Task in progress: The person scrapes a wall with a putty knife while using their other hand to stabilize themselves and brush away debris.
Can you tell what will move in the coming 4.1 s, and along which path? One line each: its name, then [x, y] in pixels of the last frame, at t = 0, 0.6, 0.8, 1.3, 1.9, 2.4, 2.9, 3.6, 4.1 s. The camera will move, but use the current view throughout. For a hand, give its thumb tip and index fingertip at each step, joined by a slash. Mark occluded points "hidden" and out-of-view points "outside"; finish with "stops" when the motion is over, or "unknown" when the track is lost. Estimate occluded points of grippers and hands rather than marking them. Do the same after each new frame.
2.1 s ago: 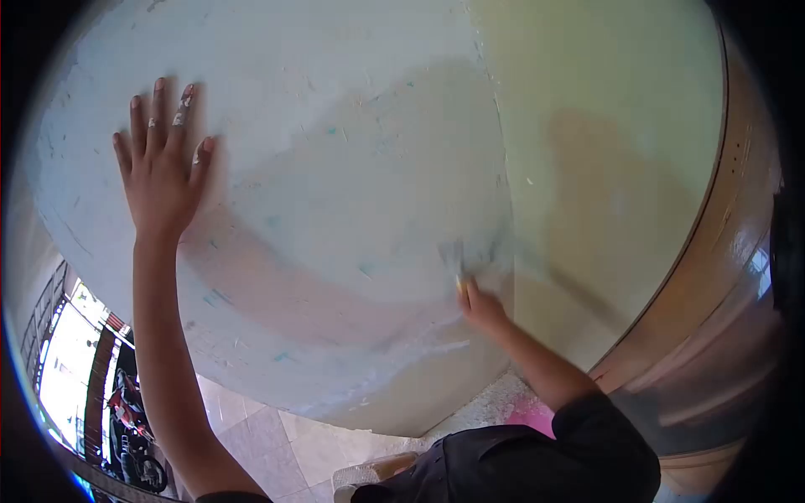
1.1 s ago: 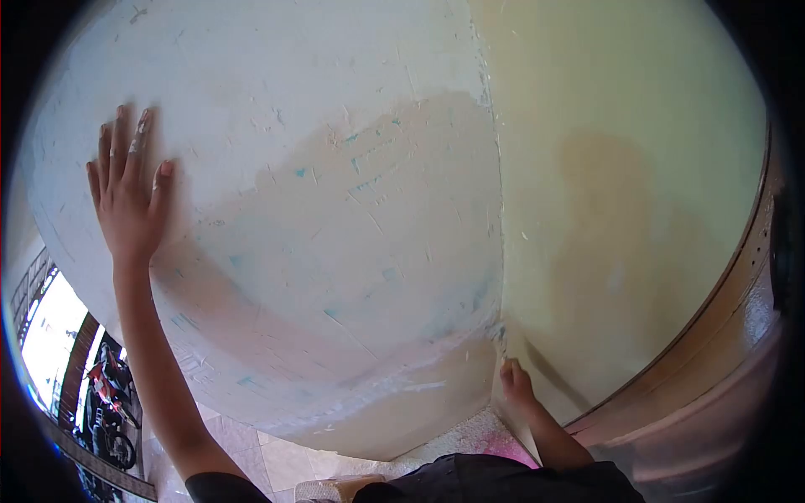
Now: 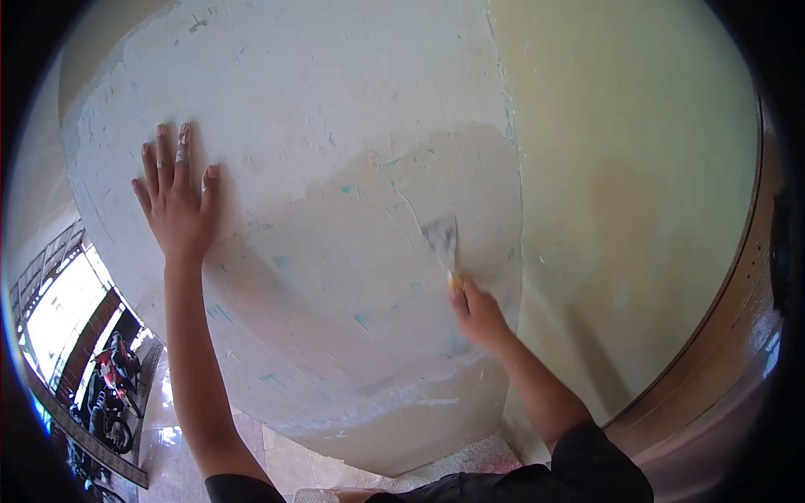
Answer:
putty knife with yellow handle: [448, 255] [468, 273] [478, 361] [463, 339] [457, 355] [440, 340] [413, 316] [387, 326] [392, 356]
right hand: [452, 294]/[458, 290] [472, 309]/[476, 308] [482, 385]/[484, 383] [464, 359]/[471, 355] [460, 374]/[467, 371] [443, 362]/[450, 360] [428, 351]/[432, 349] [405, 352]/[412, 359] [409, 377]/[414, 376]

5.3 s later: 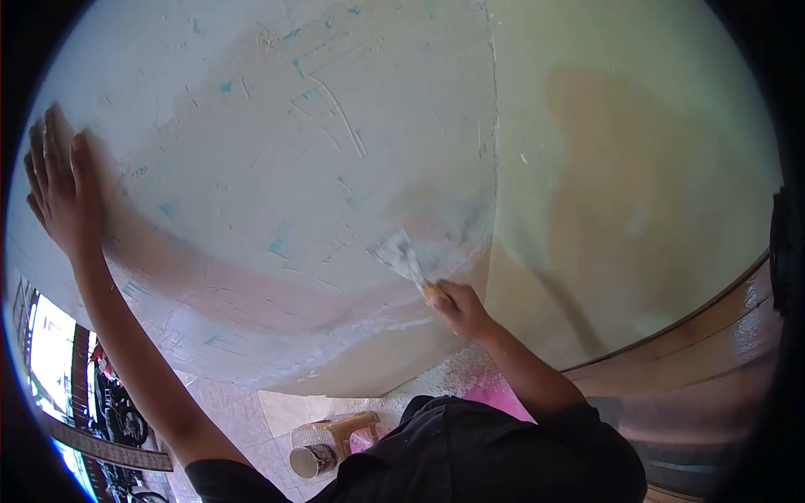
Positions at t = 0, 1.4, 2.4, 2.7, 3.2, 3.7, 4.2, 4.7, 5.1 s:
putty knife with yellow handle: [409, 268] [404, 302] [408, 280] [430, 327] [406, 289] [402, 269] [376, 128] [422, 283] [392, 210]
right hand: [431, 296]/[437, 303] [427, 328]/[435, 330] [422, 301]/[429, 309] [448, 343]/[450, 348] [422, 309]/[433, 293] [419, 295]/[419, 277] [410, 189]/[418, 147] [421, 311]/[424, 291] [402, 252]/[401, 223]

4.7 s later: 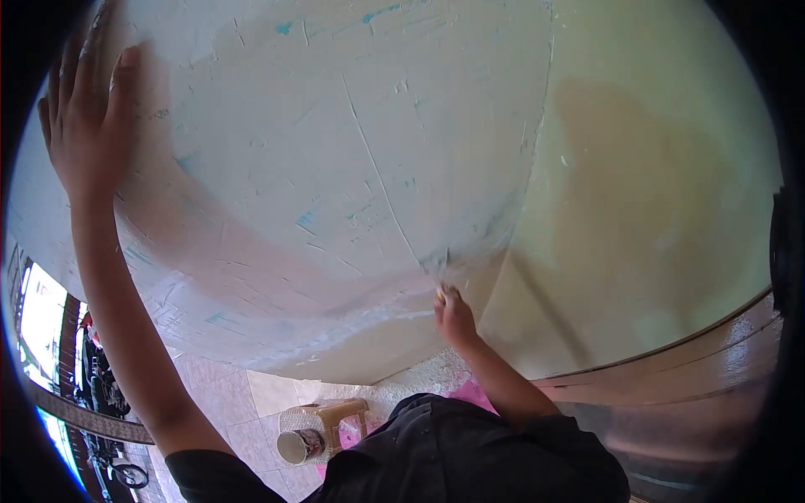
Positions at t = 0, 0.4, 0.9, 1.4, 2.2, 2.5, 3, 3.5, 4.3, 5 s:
putty knife with yellow handle: [439, 274] [434, 196] [427, 303] [304, 156] [338, 248] [409, 340] [368, 272] [429, 320] [379, 328] [276, 353]
right hand: [435, 303]/[441, 283] [439, 241]/[443, 212] [434, 331]/[436, 313] [336, 228]/[334, 188] [349, 292]/[349, 267] [412, 366]/[415, 352] [369, 306]/[375, 283] [428, 352]/[436, 337] [384, 375]/[406, 343] [354, 290]/[367, 278]

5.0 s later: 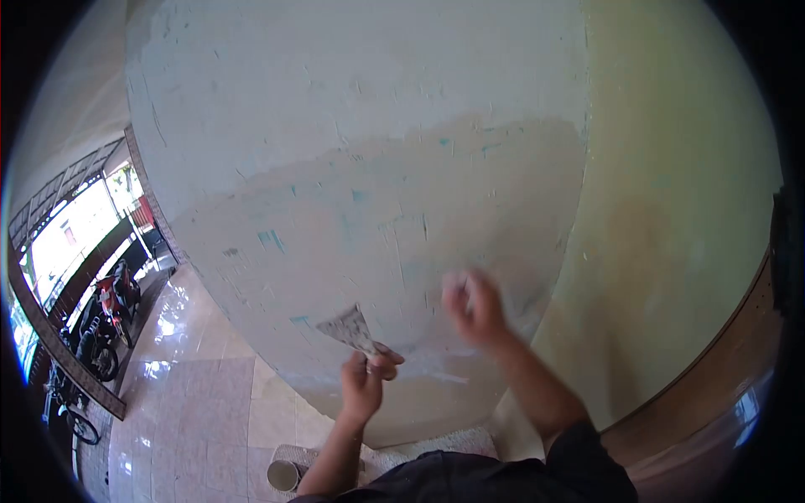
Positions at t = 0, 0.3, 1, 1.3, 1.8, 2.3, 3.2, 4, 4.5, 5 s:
putty knife with yellow handle: [360, 340] [344, 325] [394, 299] [400, 244] [414, 379] [435, 359] [435, 374] [409, 328] [406, 364] [398, 348]
left hand: [380, 355]/[390, 353] [341, 349]/[358, 351] [400, 325]/[397, 316] [411, 278]/[411, 272] [422, 396]/[426, 396] [434, 377]/[429, 382] [440, 392]/[443, 399] [413, 351]/[422, 356] [414, 385]/[425, 386] [404, 368]/[413, 372]
right hand: [444, 295]/[452, 291] [429, 22]/outside [411, 36]/[423, 35] [417, 40]/[425, 21] [412, 67]/[426, 29] [415, 91]/[423, 44] unknown

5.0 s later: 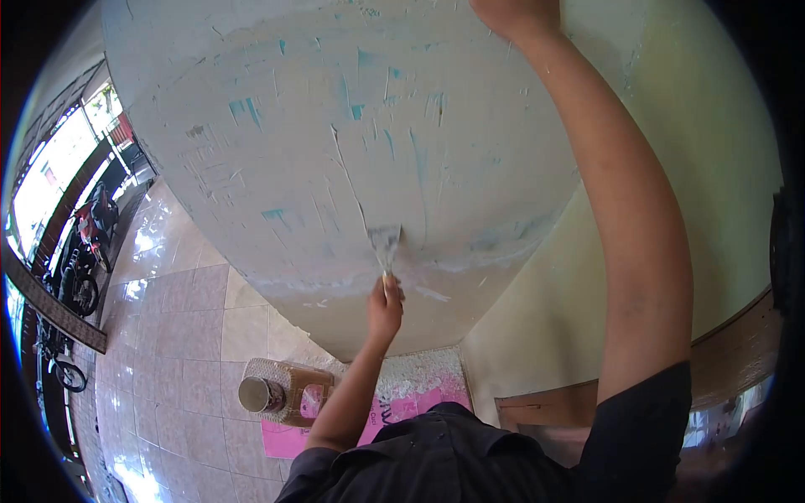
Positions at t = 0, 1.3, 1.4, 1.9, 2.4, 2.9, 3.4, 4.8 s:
putty knife with yellow handle: [385, 255] [363, 287] [348, 254] [344, 240] [355, 278] [364, 320] [362, 309] [443, 227]
left hand: [390, 279]/[398, 286] [363, 308]/[378, 311] [350, 283]/[365, 287] [344, 261]/[358, 272] [357, 291]/[366, 300] [366, 341]/[371, 345] [361, 333]/[371, 338] [434, 273]/[449, 274]

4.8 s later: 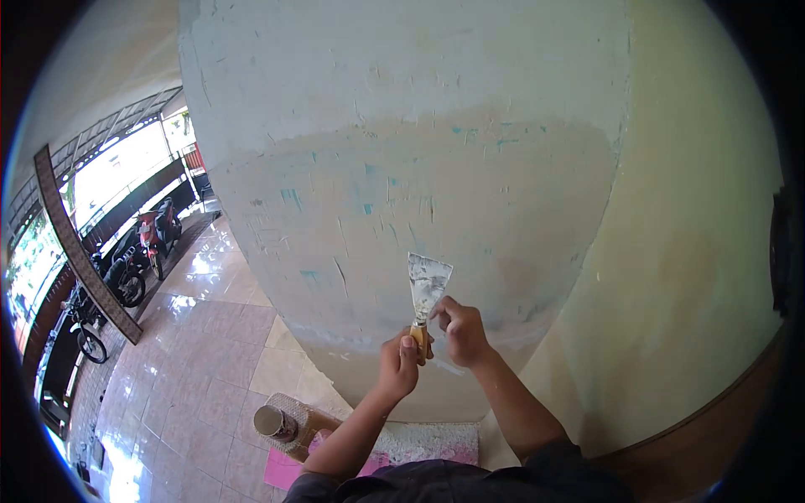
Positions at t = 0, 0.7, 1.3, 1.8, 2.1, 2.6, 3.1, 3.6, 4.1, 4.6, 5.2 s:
putty knife with yellow handle: [424, 302] [464, 269] [466, 241] [434, 280] [442, 310] [433, 348] [373, 348] [327, 294] [314, 289] [316, 312] [340, 305]
left hand: [407, 335]/[428, 341] [287, 220]/[276, 237] [276, 71]/[274, 29] [275, 70]/[267, 34] unknown
right hand: [444, 319]/[435, 322] [460, 296]/[454, 301] [477, 266]/[492, 259] [427, 307]/[441, 307] [427, 331]/[437, 332] [422, 366]/[430, 368] [366, 368]/[376, 371] [322, 322]/[332, 321] [311, 317]/[321, 318] [317, 335]/[328, 335] [337, 326]/[346, 328]

